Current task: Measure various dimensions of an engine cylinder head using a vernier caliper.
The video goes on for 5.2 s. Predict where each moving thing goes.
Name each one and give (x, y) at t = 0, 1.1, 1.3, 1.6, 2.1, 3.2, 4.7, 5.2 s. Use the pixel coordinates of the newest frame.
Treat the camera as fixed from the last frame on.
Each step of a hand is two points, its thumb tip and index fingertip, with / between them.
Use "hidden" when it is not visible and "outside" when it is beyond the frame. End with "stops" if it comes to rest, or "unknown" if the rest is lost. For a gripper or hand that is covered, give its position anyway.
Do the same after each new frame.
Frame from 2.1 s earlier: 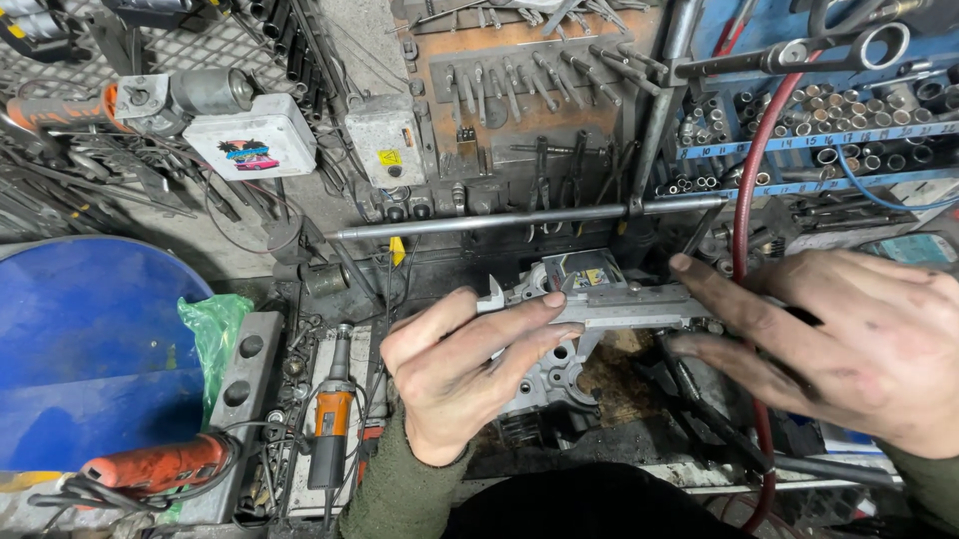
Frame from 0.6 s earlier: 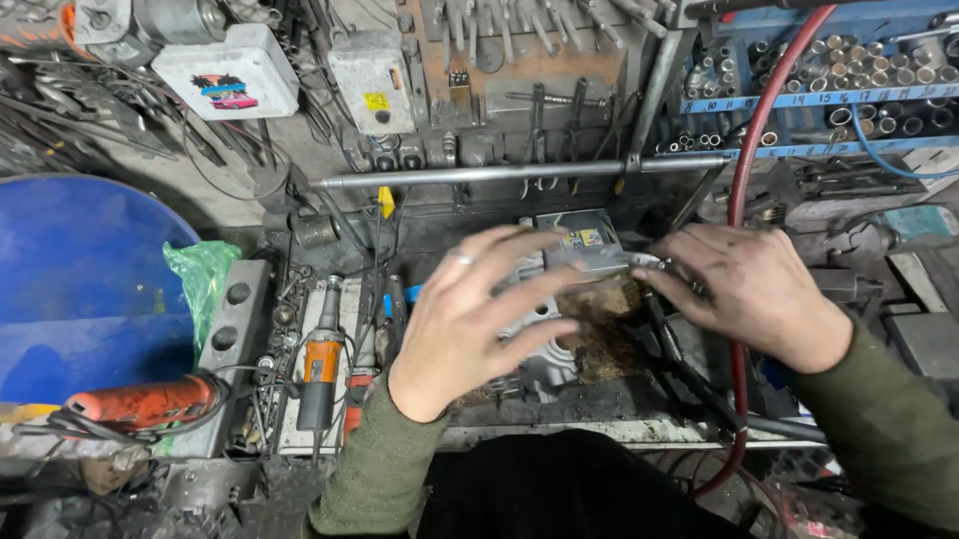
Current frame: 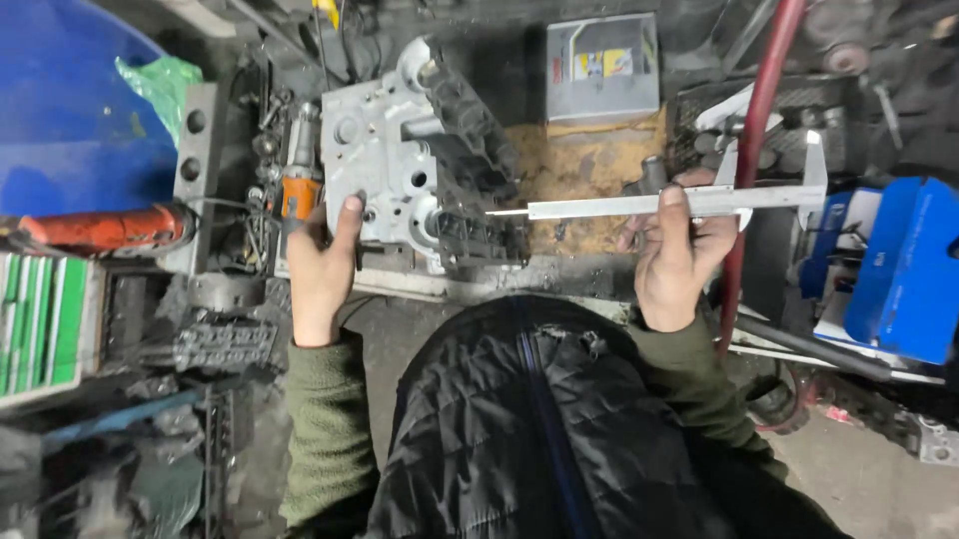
silver vernier caliper: (682, 202) (563, 244) (558, 241) (556, 255) (541, 278) (545, 269) (547, 268) (554, 267)
aluminium engine cylinder head: (417, 162) (421, 148) (418, 141) (422, 148) (417, 169) (417, 168) (418, 159) (436, 153)
left hand: (356, 207)/(348, 208) (315, 188)/(314, 171) (312, 184)/(302, 170) (325, 195)/(335, 173) (327, 191)/(328, 170) (340, 209)/(322, 191) (333, 193)/(328, 167) (330, 187)/(340, 159)
right hand: (668, 193)/(669, 187) (535, 254)/(555, 217) (529, 251)/(550, 213) (525, 259)/(546, 227) (518, 269)/(537, 242) stops

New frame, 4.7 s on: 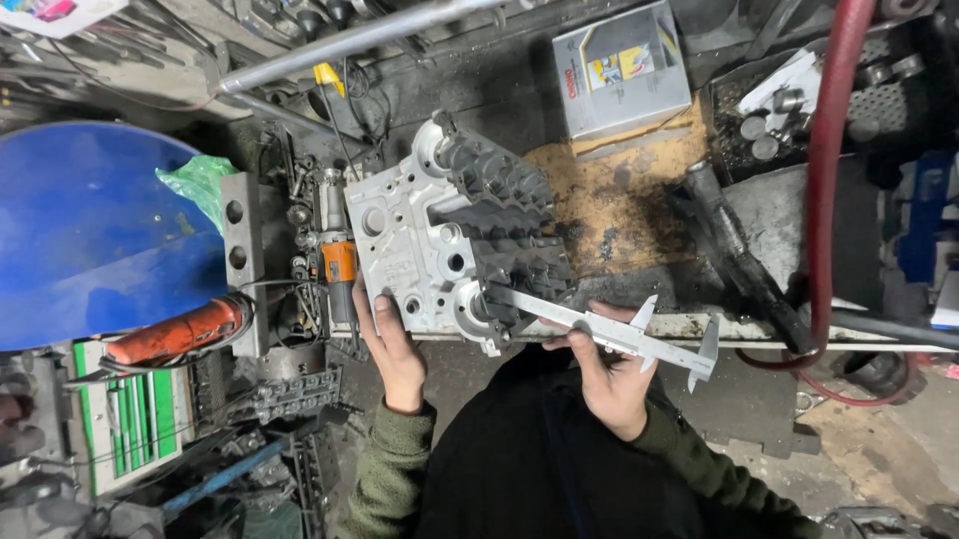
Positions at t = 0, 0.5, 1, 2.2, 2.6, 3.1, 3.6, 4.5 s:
silver vernier caliper: (607, 329) (613, 328) (612, 323) (611, 323) (612, 318) (657, 326) (689, 305) (632, 305)
aluminium engine cylinder head: (450, 237) (479, 227) (482, 225) (473, 219) (473, 219) (470, 218) (489, 212) (488, 221)
left hand: (378, 301)/(367, 269) (374, 299)/(377, 261) (374, 300)/(370, 261) (357, 303)/(350, 261) (355, 302)/(355, 259) (360, 299)/(358, 261) (363, 298)/(345, 267) (350, 307)/(361, 267)
right hand: (578, 336)/(592, 304) (577, 334)/(596, 301) (575, 329)/(595, 296) (576, 326)/(593, 292) (573, 321)/(578, 295) (623, 322)/(633, 298) (649, 312)/(667, 280) (595, 315)/(614, 281)

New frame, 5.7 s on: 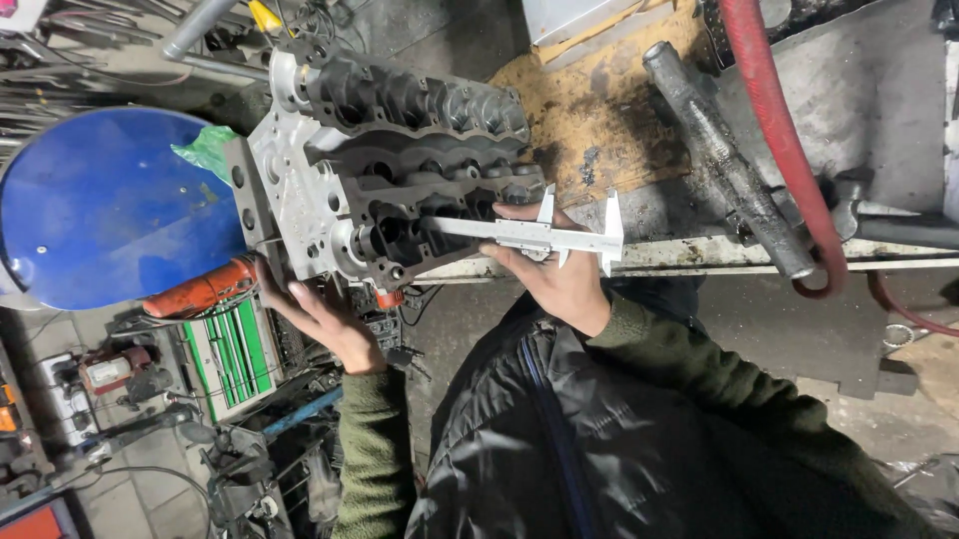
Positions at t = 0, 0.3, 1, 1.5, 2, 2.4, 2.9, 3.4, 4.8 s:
silver vernier caliper: (524, 235) (531, 237) (531, 227) (530, 232) (529, 234) (531, 237) (531, 241) (529, 246) (524, 265)
aluminium engine cylinder head: (390, 168) (398, 174) (430, 162) (437, 161) (429, 165) (430, 172) (425, 178) (426, 175) (413, 179)
left hand: (306, 286)/(265, 263) (424, 292)/(364, 262) (441, 279)/(407, 210) (241, 204)/(224, 183) (282, 187)/(258, 160) (314, 211)/(230, 147) (333, 232)/(230, 140) stops
right hand: (489, 252)/(502, 215) (490, 253)/(505, 215) (498, 250)/(513, 209) (492, 250)/(510, 211) (492, 249)/(512, 210) (493, 249)/(512, 213) (493, 253)/(509, 215) (493, 256)/(505, 221) (486, 262)/(480, 250)

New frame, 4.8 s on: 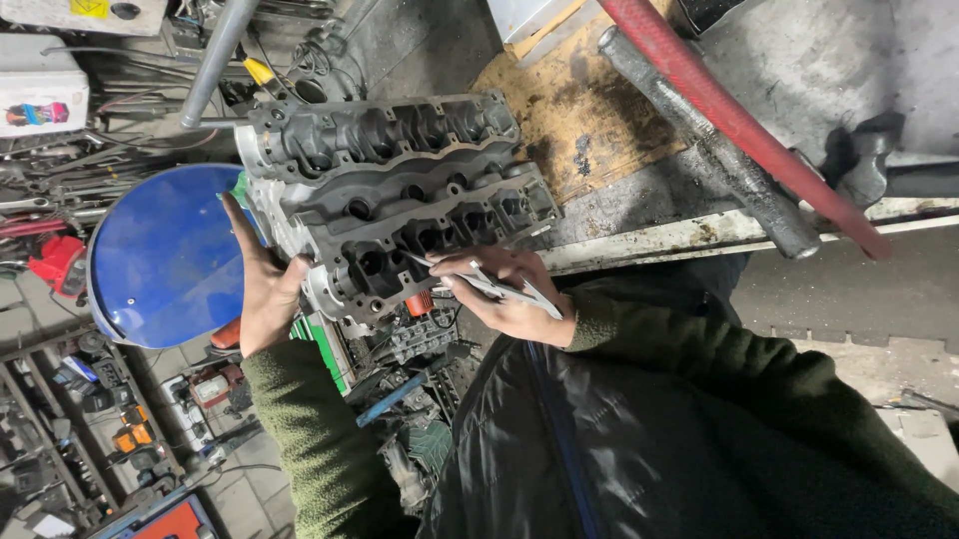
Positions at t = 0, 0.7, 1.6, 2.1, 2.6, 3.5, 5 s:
silver vernier caliper: (487, 281) (485, 276) (485, 274) (602, 262) (460, 288) (365, 303) outside
aluminium engine cylinder head: (390, 204) (389, 206) (393, 200) (358, 197) (358, 197) (358, 197) (408, 190)
left hand: (305, 270)/(221, 191) (305, 271)/(223, 198) (306, 257)/(227, 190) (231, 253)/(168, 242) (371, 284)/(375, 263) (261, 308)/(278, 278) (252, 142)/(266, 158)
right hand: (450, 282)/(440, 271) (443, 274)/(437, 262) (443, 271)/(435, 260) (543, 247)/(527, 222) (494, 314)/(526, 307) (445, 322)/(448, 337) outside

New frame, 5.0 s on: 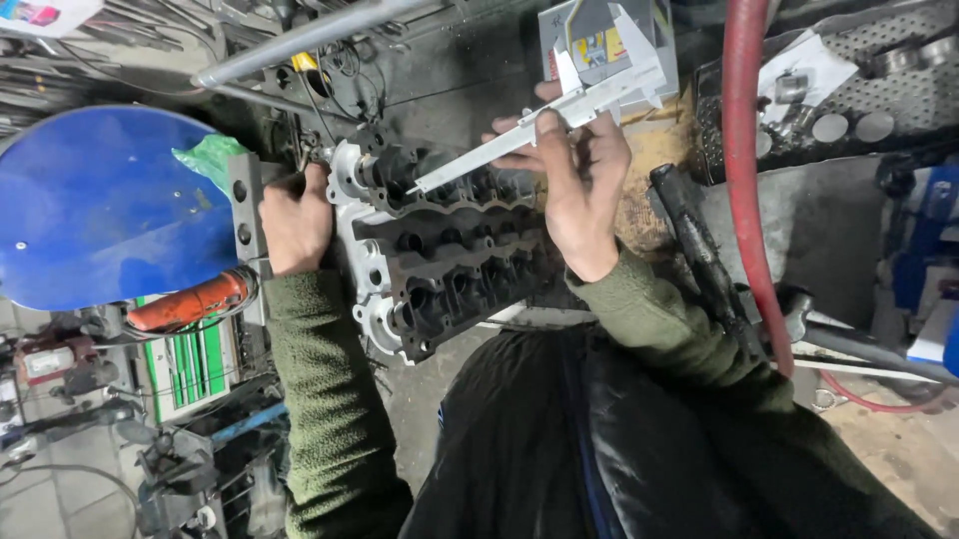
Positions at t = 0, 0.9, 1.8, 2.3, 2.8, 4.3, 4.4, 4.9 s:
silver vernier caliper: (547, 120) (587, 247) (611, 341) (550, 280) (545, 284) (558, 269) (555, 270) (563, 272)
aluminium engine cylinder head: (442, 247) (420, 234) (435, 298) (439, 313) (436, 313) (433, 318) stops
left hand: (314, 171)/(310, 183) (351, 162)/(347, 162) (378, 295)/(387, 240) (373, 299)/(375, 242) (379, 296)/(381, 239) (387, 292)/(387, 234) (386, 291)/(387, 233) (390, 298)/(389, 238)
right hand: (550, 125)/(538, 99) (596, 255)/(618, 209) (620, 344)/(634, 317) (550, 286)/(549, 258) (540, 287)/(542, 259) (516, 271)/(552, 248) (508, 272)/(546, 254) (515, 271)/(549, 256)

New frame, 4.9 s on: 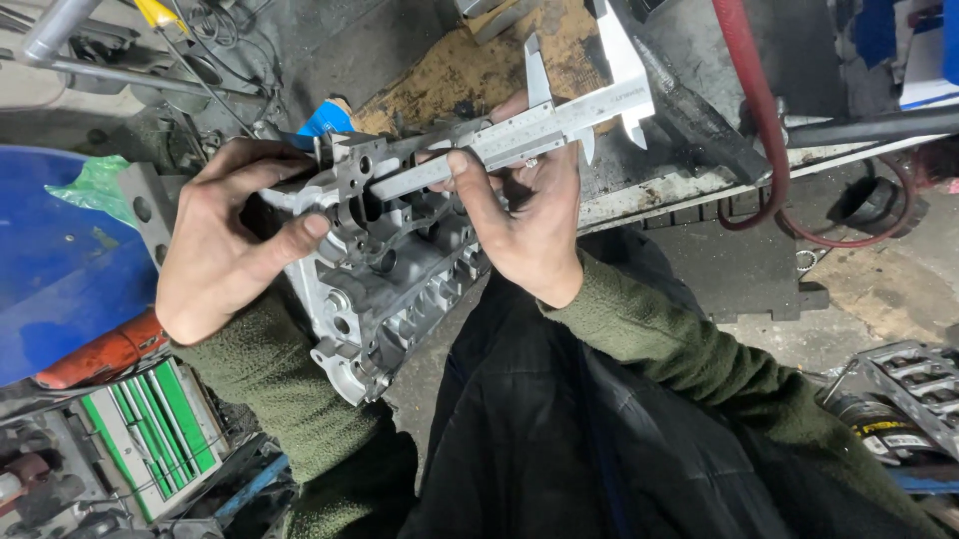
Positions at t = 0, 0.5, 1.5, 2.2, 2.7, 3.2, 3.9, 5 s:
silver vernier caliper: (517, 141) (514, 150) (533, 183) (535, 211) (527, 243) (522, 246) (511, 319) (508, 309)
aluminium engine cylinder head: (390, 262) (391, 258) (405, 254) (408, 260) (402, 240) (401, 220) (415, 230) (393, 228)
left hand: (323, 234)/(304, 169) (323, 234)/(304, 166) (328, 248)/(312, 174) (333, 258)/(314, 181) (329, 273)/(304, 197) (316, 279)/(287, 198) (322, 335)/(295, 258) (301, 336)/(273, 265)
right hand: (462, 158)/(496, 123) (459, 165)/(494, 115) (495, 178)/(477, 157) (494, 203)/(476, 178) (465, 224)/(451, 198) (448, 245)/(468, 220) (452, 318)/(440, 274) (424, 307)/(422, 282)

